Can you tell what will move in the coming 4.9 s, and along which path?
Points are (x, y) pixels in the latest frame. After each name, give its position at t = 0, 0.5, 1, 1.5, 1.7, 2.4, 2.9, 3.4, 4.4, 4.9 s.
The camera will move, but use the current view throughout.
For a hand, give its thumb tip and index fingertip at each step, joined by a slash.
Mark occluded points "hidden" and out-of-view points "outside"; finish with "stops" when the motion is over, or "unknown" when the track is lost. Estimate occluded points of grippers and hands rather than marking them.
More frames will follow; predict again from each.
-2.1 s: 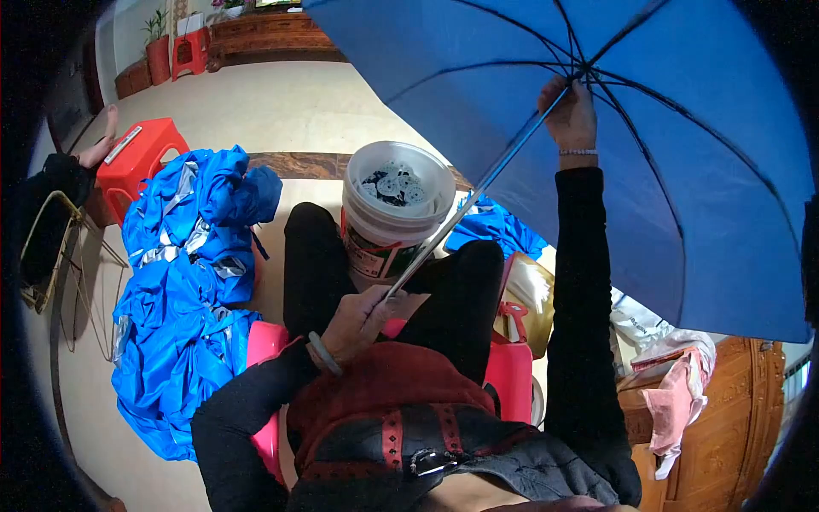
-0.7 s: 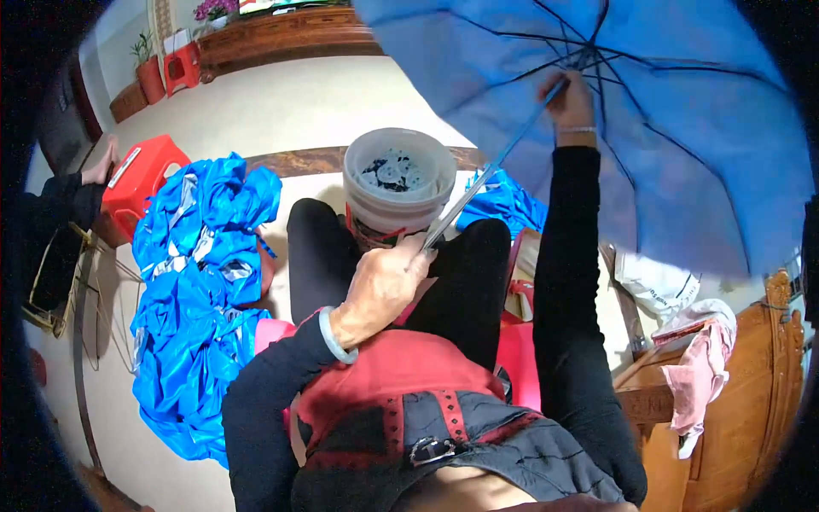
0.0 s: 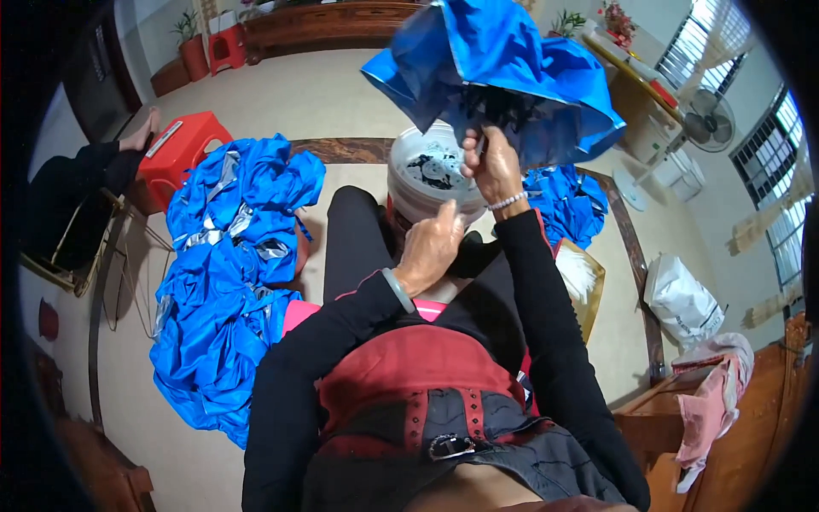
blue folding umbrella: (493, 79) (471, 137) (444, 151) (442, 152) (465, 157) (474, 181) (438, 193) (433, 192) (380, 168) (406, 188)
left hand: (457, 217)/(448, 199) (414, 132)/(356, 100) (410, 189)/(422, 185) (423, 214)/(415, 197) (457, 207)/(448, 185) (448, 214)/(446, 214) (444, 151)/(444, 149) (439, 182)/(439, 178) (390, 162)/(395, 157) (400, 214)/(407, 200)
right hand: (487, 126)/(470, 135) (475, 192)/(458, 215) (433, 227)/(424, 242) (381, 272)/(379, 234) (466, 151)/(508, 107) (478, 143)/(453, 118) (427, 181)/(426, 140) (422, 215)/(427, 168) (413, 247)/(419, 208) (383, 269)/(371, 240)

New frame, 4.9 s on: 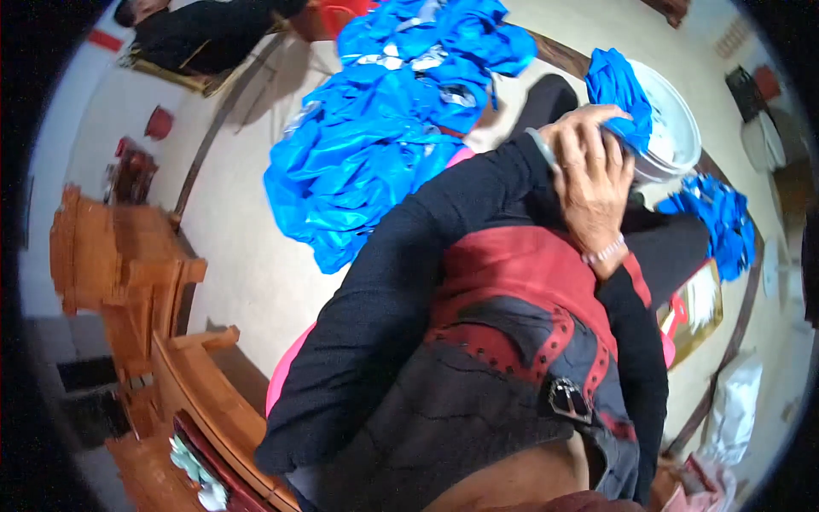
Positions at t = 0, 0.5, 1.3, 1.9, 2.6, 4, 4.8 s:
blue folding umbrella: (621, 102) (604, 109) (622, 145) (612, 186) (591, 96) (635, 153) (630, 154)
left hand: (599, 125)/(610, 116) (607, 124)/(618, 130) (630, 157)/(632, 157) (619, 199)/(622, 196) (588, 88)/(599, 96) (611, 153)/(611, 145) (611, 164)/(627, 143)
right hand: (570, 165)/(575, 130) (618, 150)/(620, 135) (674, 138)/(647, 125) (624, 151)/(614, 147) (659, 158)/(649, 160) (724, 191)/(712, 181) (664, 163)/(655, 165)

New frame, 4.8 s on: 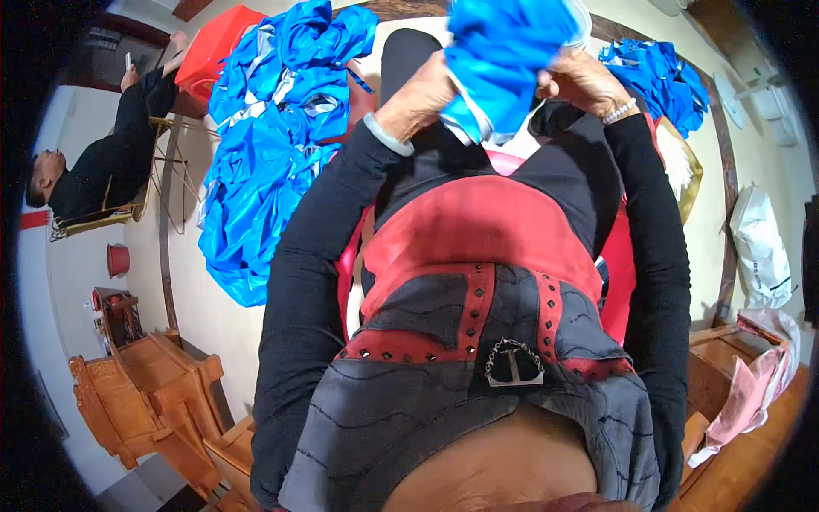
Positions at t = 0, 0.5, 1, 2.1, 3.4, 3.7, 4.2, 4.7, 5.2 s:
blue folding umbrella: (502, 61) (448, 51) (447, 51) (520, 42) (508, 34) (526, 44) (481, 56) (451, 45) (445, 40)
left hand: (480, 85)/(491, 54) (461, 65)/(465, 39) (452, 86)/(461, 65) (511, 74)/(474, 32) (507, 63)/(478, 43) (529, 88)/(503, 44) (490, 44)/(494, 40) (457, 22)/(473, 17) (453, 25)/(456, 19)
right hand: (546, 51)/(540, 58) (556, 34)/(522, 58) (533, 53)/(522, 66) (532, 47)/(518, 52) (506, 56)/(499, 61) (519, 45)/(505, 45) (477, 86)/(478, 59) (472, 90)/(468, 94) (499, 61)/(482, 67)

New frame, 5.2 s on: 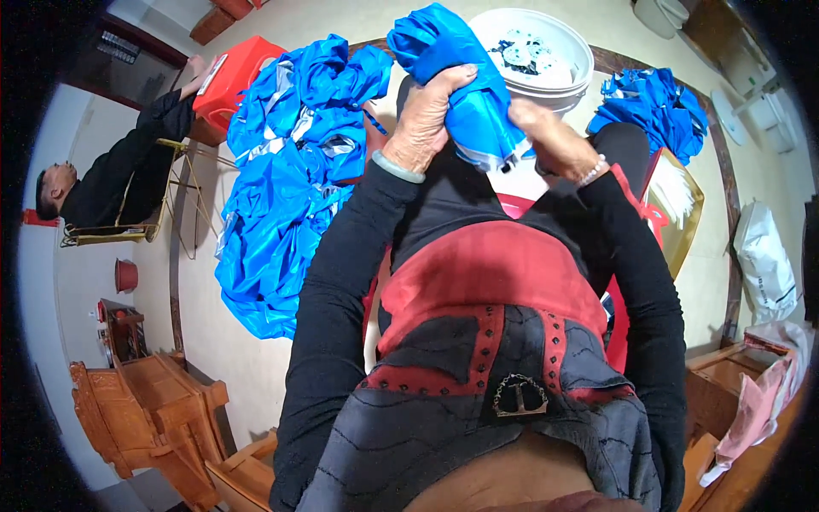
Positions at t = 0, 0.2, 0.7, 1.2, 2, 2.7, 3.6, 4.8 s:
blue folding umbrella: (463, 87) (461, 93) (480, 104) (464, 103) (494, 116) (462, 113) (456, 107) (466, 126)
left hand: (472, 73)/(474, 65) (475, 79)/(471, 75) (478, 77)/(481, 73) (478, 86)/(475, 79) (475, 86)/(481, 80) (484, 94)/(481, 96) (481, 81)/(490, 74) (461, 111)/(467, 102)
right hand: (514, 109)/(497, 112) (494, 127)/(507, 87) (487, 147)/(479, 126) (491, 141)/(493, 106) (486, 153)/(472, 139) (478, 166)/(489, 116) (495, 139)/(484, 133) (453, 166)/(447, 168)

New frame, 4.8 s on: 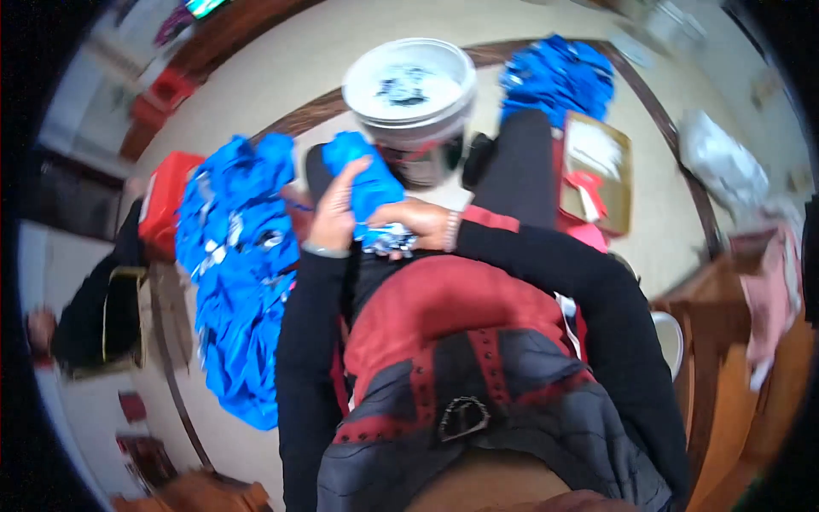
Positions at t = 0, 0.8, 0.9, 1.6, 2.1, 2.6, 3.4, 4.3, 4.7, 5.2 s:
blue folding umbrella: (369, 189) (613, 58) (583, 84) hidden hidden hidden hidden hidden hidden hidden
blue folding umbrella with silver lining: hidden hidden hidden hidden (249, 316) (249, 316) (253, 319) (249, 310) (244, 306) (215, 296)
left hand: (371, 170)/(376, 158) (399, 169)/(408, 170) (397, 171)/(406, 172) (411, 168)/(421, 168) (414, 162)/(418, 166) (399, 158)/(405, 161) (245, 318)/(238, 310) (274, 283)/(271, 282) (269, 282)/(265, 284) (206, 271)/(188, 263)
right hand: (377, 225)/(373, 229) (531, 69)/(524, 79) (465, 134)/(466, 142) (480, 196)/(484, 191) (479, 195)/(482, 189) (481, 192)/(480, 185) (483, 188)/(482, 182) (485, 190)/(484, 182) (479, 196)/(482, 189) (482, 190)/(481, 184)

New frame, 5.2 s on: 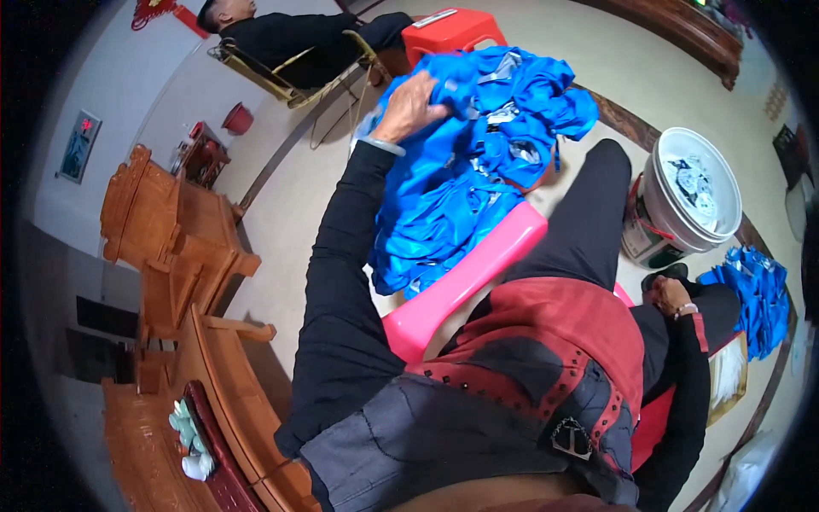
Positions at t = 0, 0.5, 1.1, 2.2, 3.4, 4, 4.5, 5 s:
blue folding umbrella with silver lining: (422, 134) (574, 122) (627, 150) (635, 178) (629, 196) (637, 201) (656, 198) (661, 184)
left hand: (445, 113)/(437, 92) (527, 64)/(529, 50) (585, 159)/(596, 138) (612, 135)/(622, 141) (611, 177)/(618, 155) (609, 156)/(624, 147) (637, 141)/(644, 141) (631, 127)/(640, 135)
right hand: (652, 290)/(655, 287) (657, 270)/(660, 260) (672, 227)/(672, 207) (671, 221)/(702, 206) (726, 227)/(727, 223) (659, 227)/(653, 230) (649, 239)/(640, 254) (648, 222)/(637, 251)

